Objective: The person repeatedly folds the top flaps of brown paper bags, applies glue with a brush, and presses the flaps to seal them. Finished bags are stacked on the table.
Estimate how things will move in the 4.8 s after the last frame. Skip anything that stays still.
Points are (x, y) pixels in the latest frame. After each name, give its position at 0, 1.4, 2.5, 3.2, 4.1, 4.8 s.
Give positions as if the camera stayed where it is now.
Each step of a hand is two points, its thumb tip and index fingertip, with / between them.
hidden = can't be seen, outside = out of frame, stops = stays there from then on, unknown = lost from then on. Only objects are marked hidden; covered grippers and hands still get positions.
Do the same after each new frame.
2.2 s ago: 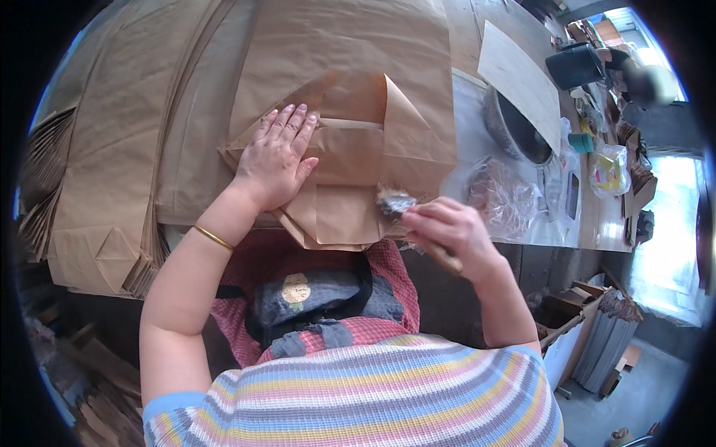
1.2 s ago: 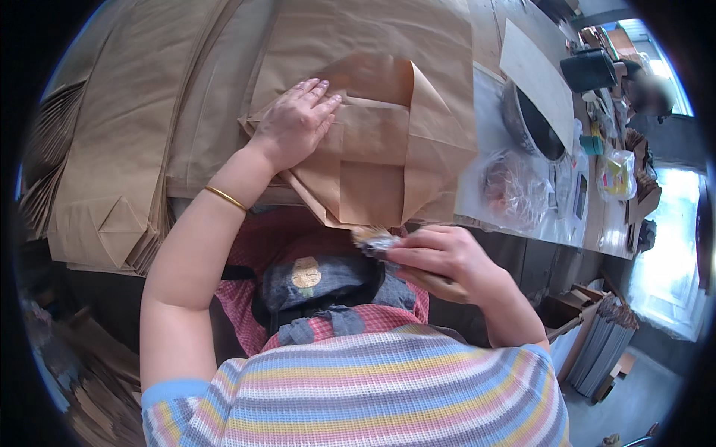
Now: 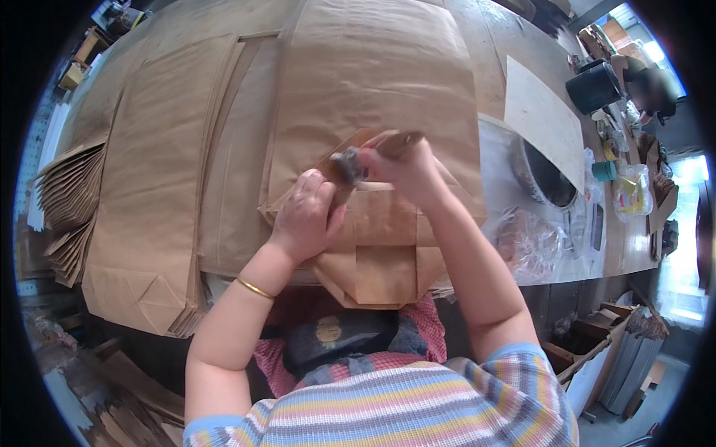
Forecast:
wooden-handled glue brush: (367, 158) (543, 230) stops
brown paper bag: (375, 132) (387, 157) (383, 149) (378, 155) (368, 146) (378, 137)
left hand: (341, 206)/(334, 190) (308, 218)/(323, 197) (325, 208)/(314, 211) (346, 201)/(319, 202) (310, 240)/(271, 196) (407, 220)/(409, 195)
right hand: (368, 151)/(371, 150) (451, 230)/(435, 209) (427, 222)/(434, 222) (421, 217)/(436, 222) (380, 235)/(415, 180) (428, 237)/(442, 199)

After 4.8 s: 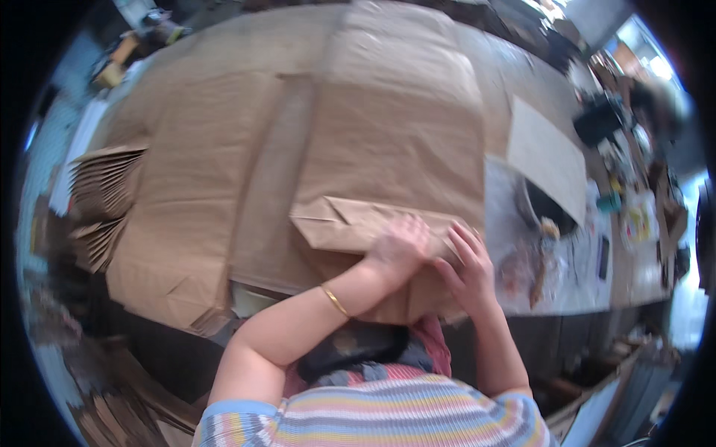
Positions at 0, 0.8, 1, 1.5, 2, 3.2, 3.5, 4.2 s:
brown paper bag: (392, 173) (205, 132) (194, 156) (203, 156) stops
brown paper bag: (408, 299) (408, 299) (408, 299) (393, 169) (395, 175) (417, 175) (394, 180) (386, 194)
left hand: (415, 249)/(418, 226) (192, 214)/(201, 195) (172, 233)/(182, 220) (340, 200)/(337, 182) (328, 234)/(342, 204) (345, 191)/(353, 197) (356, 189)/(360, 175) (359, 266)/(358, 259)
right hand: (433, 262)/(447, 230) (418, 251)/(416, 238) (418, 260)/(416, 244) (430, 219)/(439, 203) (429, 247)/(425, 220) (356, 218)/(361, 215) (380, 227)/(385, 228) (424, 267)/(419, 251)

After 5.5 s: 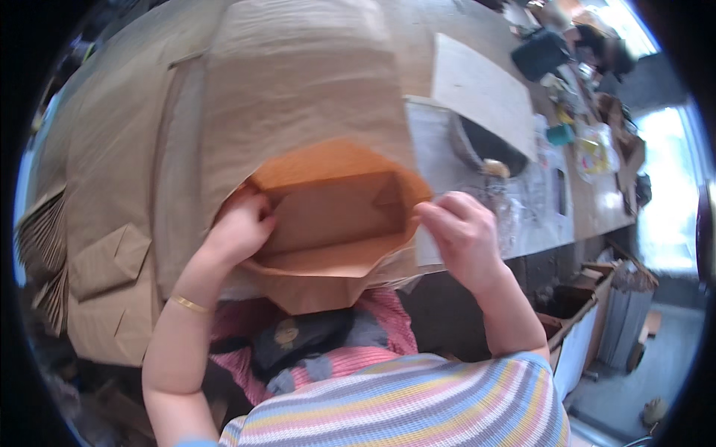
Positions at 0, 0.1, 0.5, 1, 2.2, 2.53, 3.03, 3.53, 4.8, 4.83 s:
wooden-handled glue brush: (496, 188) (498, 200) (526, 159) (532, 168) (408, 213) (315, 221) (364, 206) (403, 208) (334, 163) (331, 175)
brown paper bag: (311, 145) (317, 142) (315, 136) (324, 137) (300, 159) stops
left hand: (272, 222)/(263, 219) (275, 236)/(264, 224) (253, 269)/(261, 230) (270, 269)/(264, 201) (283, 264)/(271, 205) (269, 263)/(264, 228) (274, 219)/(264, 213) (272, 205)/(266, 204) (289, 255)/(283, 210) (283, 240)/(277, 196)
right hand: (429, 218)/(422, 197) (489, 227)/(485, 203) (518, 160)/(521, 157) (530, 170)/(526, 163) (407, 209)/(407, 215) (337, 230)/(316, 214) (360, 202)/(358, 203) (398, 199)/(400, 204) (364, 167)/(343, 161) (361, 174)/(340, 168)

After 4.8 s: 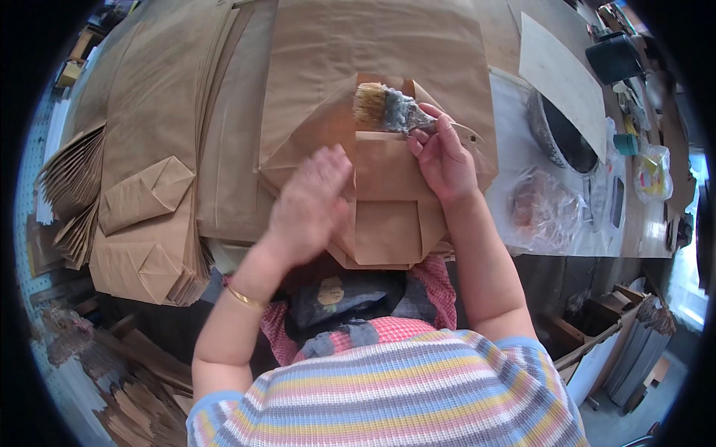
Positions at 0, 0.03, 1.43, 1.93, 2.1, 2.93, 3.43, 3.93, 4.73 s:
wooden-handled glue brush: (412, 116) (407, 127) (436, 298) (489, 214) (474, 116) (399, 82) (561, 193) stops
brown paper bag: (375, 112) (374, 107) (374, 124) (378, 105) (379, 99) (370, 80) (393, 94) (380, 101) (385, 122)
left hand: (345, 207)/(346, 159) (342, 190)/(342, 143) (336, 152)/(342, 131) (333, 157)/(343, 134) (333, 160)/(345, 138) (338, 159)/(332, 143) (315, 155)/(319, 141) (301, 148)/(305, 141) (316, 217)/(336, 206)
right hand: (441, 128)/(418, 117) (436, 134)/(414, 124) (436, 303)/(427, 287) (475, 219)/(471, 206) (467, 112)/(466, 109) (395, 88)/(398, 81) (558, 218)/(560, 198) (456, 150)/(453, 145) (453, 239)/(450, 216)

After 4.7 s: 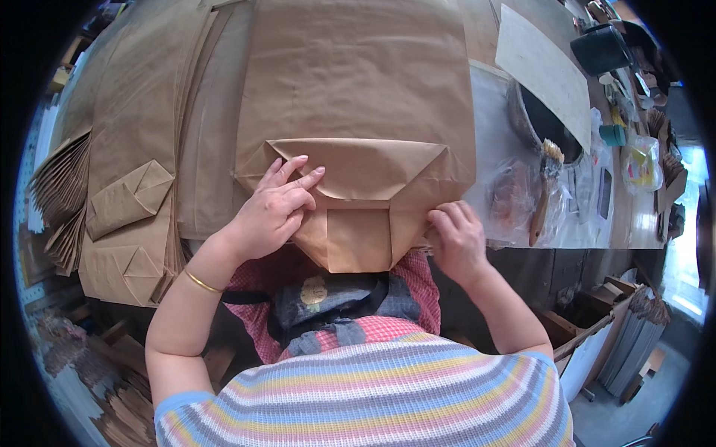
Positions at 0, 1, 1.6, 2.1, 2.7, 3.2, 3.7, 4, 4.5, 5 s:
brown paper bag: (356, 117) (355, 103) (353, 90) (353, 92) (131, 95) (135, 124) (141, 108) stops
brown paper bag: hidden (352, 237) (352, 237) (352, 237) (352, 237) (352, 237) (343, 79) (340, 84) (341, 86) (373, 83)
left hand: (291, 216)/(311, 204) (311, 168)/(293, 165) (338, 204)/(336, 146) (332, 194)/(322, 136) (121, 160)/(123, 133) (136, 212)/(143, 180) (277, 140)/(274, 127) (270, 150)/(273, 141) (295, 199)/(277, 136) (317, 127)/(302, 109)
right hand: (432, 235)/(428, 211) (402, 171)/(418, 173) (358, 201)/(360, 148) (416, 182)/(435, 149) (392, 150)/(388, 144) (400, 160)/(401, 143) (419, 144)/(422, 130) (430, 164)/(423, 154) (388, 203)/(412, 136) (419, 139)/(419, 121)

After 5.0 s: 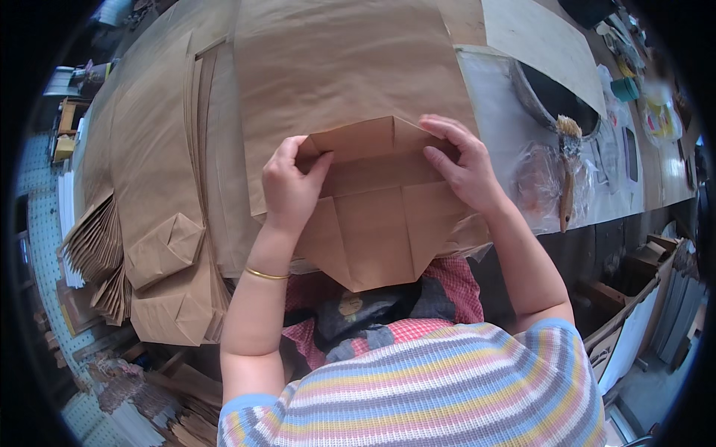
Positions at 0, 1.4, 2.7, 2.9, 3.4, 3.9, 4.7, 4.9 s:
wooden-handled glue brush: (567, 170) (567, 170) (567, 170) (572, 172) (592, 117) (596, 121) (463, 169) (487, 196)
brown paper bag: (356, 123) (333, 117) (359, 111) (377, 101) (387, 95) (375, 114) (309, 159) (320, 148)
left hand: (328, 153)/(309, 139) (379, 211)/(373, 202) (332, 205)/(323, 198) (336, 240)/(328, 211) (318, 261)/(319, 219) (339, 253)/(315, 173) (359, 249)/(327, 164) (347, 247)/(327, 185)
right hand: (430, 145)/(426, 126) (420, 203)/(410, 177) (487, 185)/(476, 169) (574, 204)/(566, 185) (594, 110)/(591, 107) (618, 109)/(611, 108) (450, 167)/(455, 169) (479, 185)/(480, 191)

